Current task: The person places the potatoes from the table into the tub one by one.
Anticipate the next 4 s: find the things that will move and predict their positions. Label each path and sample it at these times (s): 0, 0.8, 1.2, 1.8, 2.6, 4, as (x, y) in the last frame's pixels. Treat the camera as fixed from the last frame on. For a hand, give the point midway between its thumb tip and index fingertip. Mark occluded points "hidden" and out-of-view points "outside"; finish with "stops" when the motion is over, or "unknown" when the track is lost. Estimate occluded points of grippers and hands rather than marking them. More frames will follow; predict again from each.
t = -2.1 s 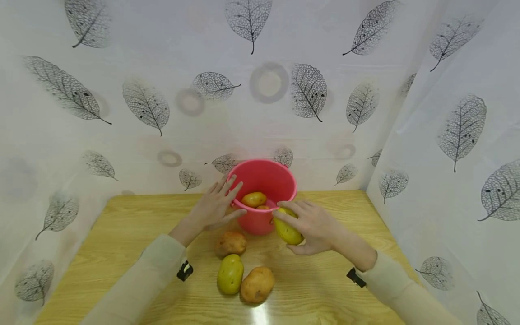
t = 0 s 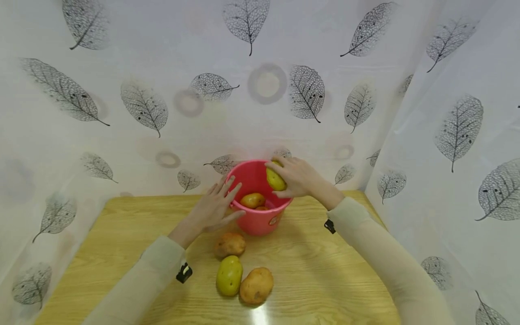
yellow-green potato: (276, 176) (273, 179) (270, 182) (266, 202) stops
right hand: (269, 178) (266, 183) (265, 186) (265, 183) (266, 177) (269, 202)

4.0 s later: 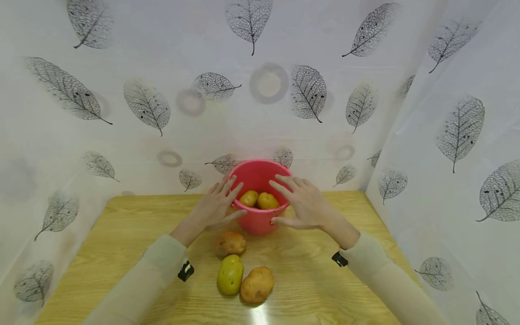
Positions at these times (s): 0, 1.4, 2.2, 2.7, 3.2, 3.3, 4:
right hand: (270, 201) (265, 260) (254, 287) (251, 290) stops

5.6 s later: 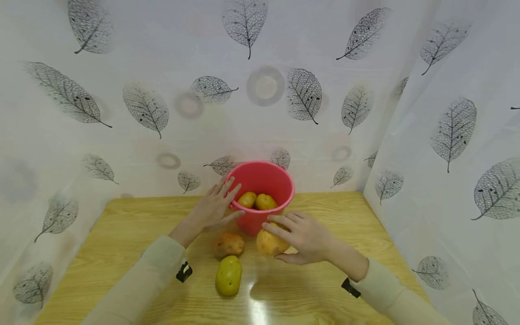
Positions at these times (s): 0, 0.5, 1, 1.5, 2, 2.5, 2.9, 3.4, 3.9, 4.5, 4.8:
large brown potato: (273, 240) (274, 215) (271, 199) (269, 186) (267, 184) (265, 183) (263, 185) (260, 187) (258, 199) stops
right hand: (268, 244) (270, 218) (266, 201) (265, 188) (263, 184) (261, 183) (259, 187) (258, 188) (257, 184) (263, 183) (264, 186)

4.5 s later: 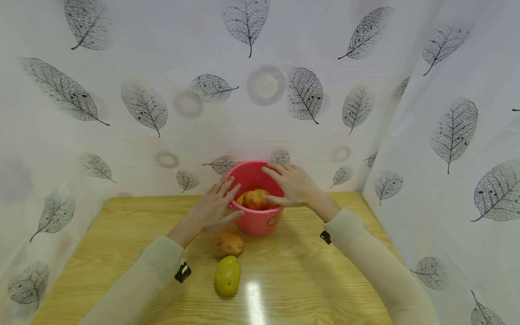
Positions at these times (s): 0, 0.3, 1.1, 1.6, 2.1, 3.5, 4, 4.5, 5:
right hand: (263, 183) (264, 186) (265, 207) (264, 228) (254, 254) (230, 293) (224, 289) stops

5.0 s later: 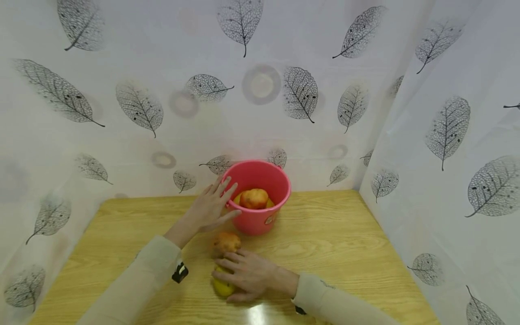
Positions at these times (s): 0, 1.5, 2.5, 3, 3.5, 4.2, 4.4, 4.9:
yellow-green potato: (225, 276) (247, 282) (258, 263) (259, 252) (259, 234) (264, 203) (266, 195) (268, 187)
right hand: (219, 289) (242, 293) (255, 274) (253, 264) (252, 243) (256, 210) (260, 203) (262, 192)

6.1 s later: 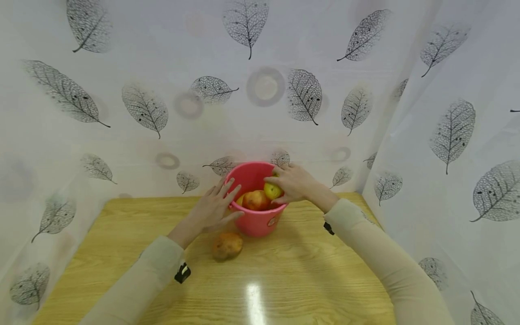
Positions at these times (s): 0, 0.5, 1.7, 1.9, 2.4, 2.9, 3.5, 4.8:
yellow-green potato: (274, 188) (267, 204) stops
right hand: (268, 192) (268, 189) (276, 187) (278, 188) (279, 194) stops

